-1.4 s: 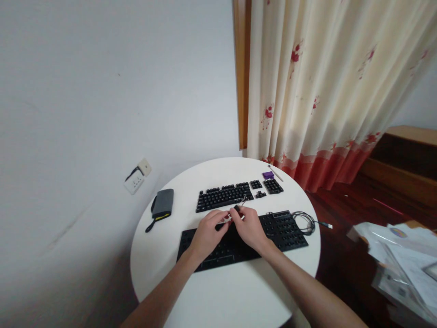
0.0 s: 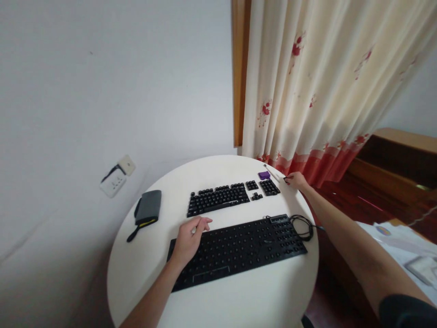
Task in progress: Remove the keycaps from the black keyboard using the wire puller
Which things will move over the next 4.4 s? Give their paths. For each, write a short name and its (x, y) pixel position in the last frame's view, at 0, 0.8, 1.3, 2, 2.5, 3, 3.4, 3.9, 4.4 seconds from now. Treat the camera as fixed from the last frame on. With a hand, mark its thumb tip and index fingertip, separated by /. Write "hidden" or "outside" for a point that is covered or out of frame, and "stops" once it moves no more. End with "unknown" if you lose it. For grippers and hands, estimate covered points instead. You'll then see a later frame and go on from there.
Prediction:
dark gray cleaning cloth: (148, 207) (148, 207) (149, 209) (129, 223) (181, 251) (201, 304) (204, 322) outside (193, 320)
left hand: (205, 219)/(207, 231) (167, 212)/(173, 211) (148, 212)/(146, 209) (117, 233)/(127, 234) (179, 302)/(178, 269) (188, 271)/(192, 254) (185, 285)/(190, 270) (167, 314)/(175, 296) (174, 301)/(171, 291)
right hand: (286, 180)/(286, 182) (286, 172)/(286, 173) (272, 215)/(268, 208) (227, 265)/(221, 261) (173, 262)/(175, 247) (191, 288)/(191, 278) (203, 291)/(187, 293) outside/(186, 311) (179, 314)/(177, 293)

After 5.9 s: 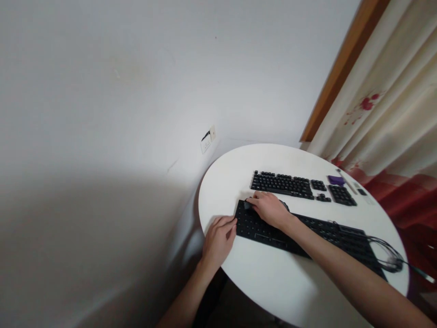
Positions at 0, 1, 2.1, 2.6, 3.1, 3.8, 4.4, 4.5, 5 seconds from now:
dark gray cleaning cloth: (254, 204) (248, 207) (244, 202) (242, 203) (245, 206) (253, 202) (246, 216) (251, 209) (241, 232)
right hand: (252, 206)/(247, 204) (252, 214)/(245, 210) (245, 201)/(242, 197) (243, 205)/(238, 200) (248, 206)/(242, 202) (253, 205)/(248, 203) (250, 214)/(243, 214) (252, 212)/(246, 211) (246, 228)/(239, 227)

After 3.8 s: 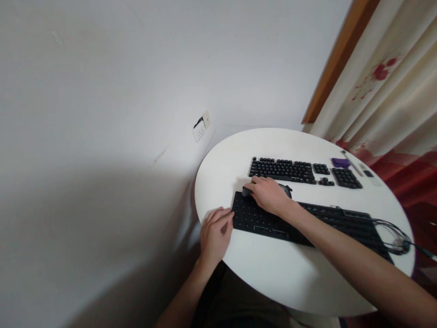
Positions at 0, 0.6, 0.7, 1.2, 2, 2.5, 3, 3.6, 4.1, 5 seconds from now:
dark gray cleaning cloth: (250, 191) (243, 205) (248, 199) (237, 223) (255, 234) (255, 216) (258, 217) (244, 226) (235, 216) (247, 206)
right hand: (250, 195)/(245, 192) (247, 204)/(240, 204) (249, 202)/(242, 201) (242, 218)/(236, 217) (264, 228)/(253, 229) (259, 224)/(246, 216) (265, 224)/(254, 214) (246, 226)/(240, 226) (242, 217)/(233, 214) (253, 206)/(247, 204)

